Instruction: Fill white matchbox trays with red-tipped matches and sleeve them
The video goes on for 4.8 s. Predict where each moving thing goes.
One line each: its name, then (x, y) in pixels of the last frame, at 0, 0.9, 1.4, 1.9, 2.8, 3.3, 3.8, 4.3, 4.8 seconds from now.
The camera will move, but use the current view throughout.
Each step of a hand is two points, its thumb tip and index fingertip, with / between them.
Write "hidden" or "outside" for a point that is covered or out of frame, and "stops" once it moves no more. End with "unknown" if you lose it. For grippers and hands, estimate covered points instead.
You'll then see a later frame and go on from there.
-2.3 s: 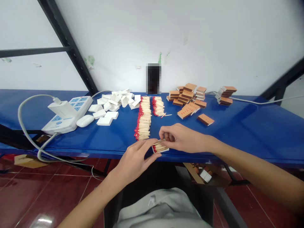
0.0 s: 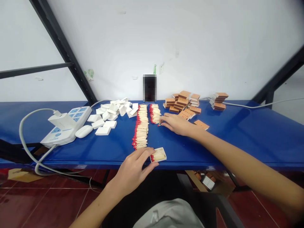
right hand: (162, 124)/(161, 123) (161, 119)/(163, 122) (162, 121)/(162, 123) (162, 122)/(162, 123) (161, 123)/(159, 124) (161, 122)/(160, 125) (162, 124)/(160, 125) (161, 128)/(159, 129) (161, 128)/(159, 129)

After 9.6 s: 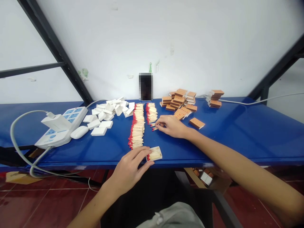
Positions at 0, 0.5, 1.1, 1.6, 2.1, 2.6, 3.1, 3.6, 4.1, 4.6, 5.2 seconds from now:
bunch of red-tipped matches: (155, 127) (155, 127) (155, 127) (156, 127) (155, 127) (155, 127) (157, 127) (156, 127) (158, 126) (158, 128) (154, 145)
left hand: (151, 161)/(152, 153) (151, 161)/(152, 153) (151, 162)/(152, 153) (151, 161)/(152, 153) (151, 161)/(152, 153) (151, 161)/(152, 153) (151, 162)/(152, 153) (151, 162)/(152, 153) (151, 162)/(152, 152) (151, 162)/(152, 153) (151, 162)/(149, 147)
right hand: (157, 126)/(156, 128) (157, 125)/(156, 128) (158, 125)/(155, 126) (157, 125)/(154, 126) (156, 123)/(153, 124) (154, 123)/(153, 127) (153, 123)/(154, 125) (155, 130)/(156, 128) (159, 127)/(161, 128) (162, 127)/(160, 127) (159, 146)/(159, 148)

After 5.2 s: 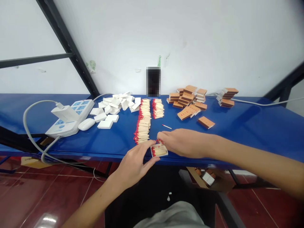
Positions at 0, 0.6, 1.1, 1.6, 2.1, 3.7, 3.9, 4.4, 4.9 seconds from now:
white matchbox tray with matches: (159, 150) (159, 151) (159, 152) (159, 150) (159, 150) (164, 146) stops
bunch of red-tipped matches: (161, 142) (160, 148) (159, 150) hidden hidden hidden hidden hidden hidden
left hand: (157, 158)/(156, 144) (158, 159)/(157, 148) (157, 158)/(159, 149) (156, 158)/(160, 151) (156, 158)/(160, 149) (118, 224)/(130, 215) (139, 169)/(144, 163) (153, 143)/(153, 139) (157, 136)/(153, 135)
right hand: (166, 143)/(166, 145) (164, 151)/(162, 150) (164, 151)/(162, 152) (164, 148)/(162, 147) (166, 130)/(168, 130) (171, 151)/(163, 140) (171, 153)/(164, 140) (157, 134)/(162, 139) (160, 136)/(162, 139)

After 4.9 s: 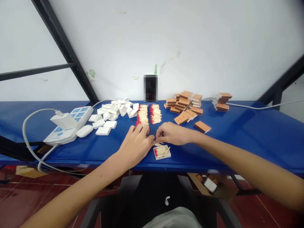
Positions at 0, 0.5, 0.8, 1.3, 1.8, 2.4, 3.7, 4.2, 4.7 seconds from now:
white matchbox tray with matches: (162, 152) (162, 152) (162, 152) (162, 151) (162, 152) (165, 157) (162, 156) stops
few red-tipped matches: (156, 142) (162, 139) (163, 139) (163, 149) hidden hidden hidden hidden hidden
left hand: (154, 142)/(151, 140) (157, 138)/(155, 137) (158, 139)/(154, 138) (161, 153)/(158, 149) (159, 156)/(157, 153) (162, 158)/(162, 159) (156, 163)/(159, 158) (155, 165)/(159, 158) (155, 165)/(159, 159)
right hand: (157, 141)/(160, 145) (164, 140)/(166, 141) (167, 139)/(167, 140) (169, 151)/(167, 147) (169, 150)/(169, 151) (167, 152)/(169, 155) (164, 133)/(162, 131) (158, 124)/(158, 126) (161, 129)/(162, 131)

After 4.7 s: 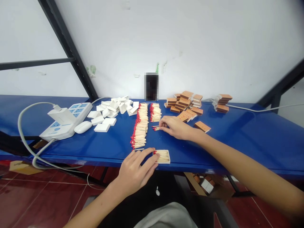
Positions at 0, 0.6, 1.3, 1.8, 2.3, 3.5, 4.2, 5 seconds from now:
white matchbox tray with matches: (161, 156) (162, 157) (161, 157) (161, 157) (162, 157) (160, 155) (156, 153) (156, 153)
small bunch of red-tipped matches: (157, 128) (157, 129) (158, 131) (159, 134) (159, 134) (161, 139) (161, 140) (156, 151)
left hand: (154, 163)/(158, 156) (154, 163)/(158, 156) (154, 163)/(158, 157) (154, 164)/(158, 157) (154, 164)/(158, 157) (154, 163)/(154, 150) (151, 159)/(150, 144) (151, 159)/(153, 153)
right hand: (160, 127)/(161, 129) (160, 132)/(157, 134) (159, 128)/(159, 130) (161, 126)/(161, 127) (161, 130)/(162, 132) (165, 141)/(167, 143) (166, 142)/(168, 144) (159, 153)/(157, 156)

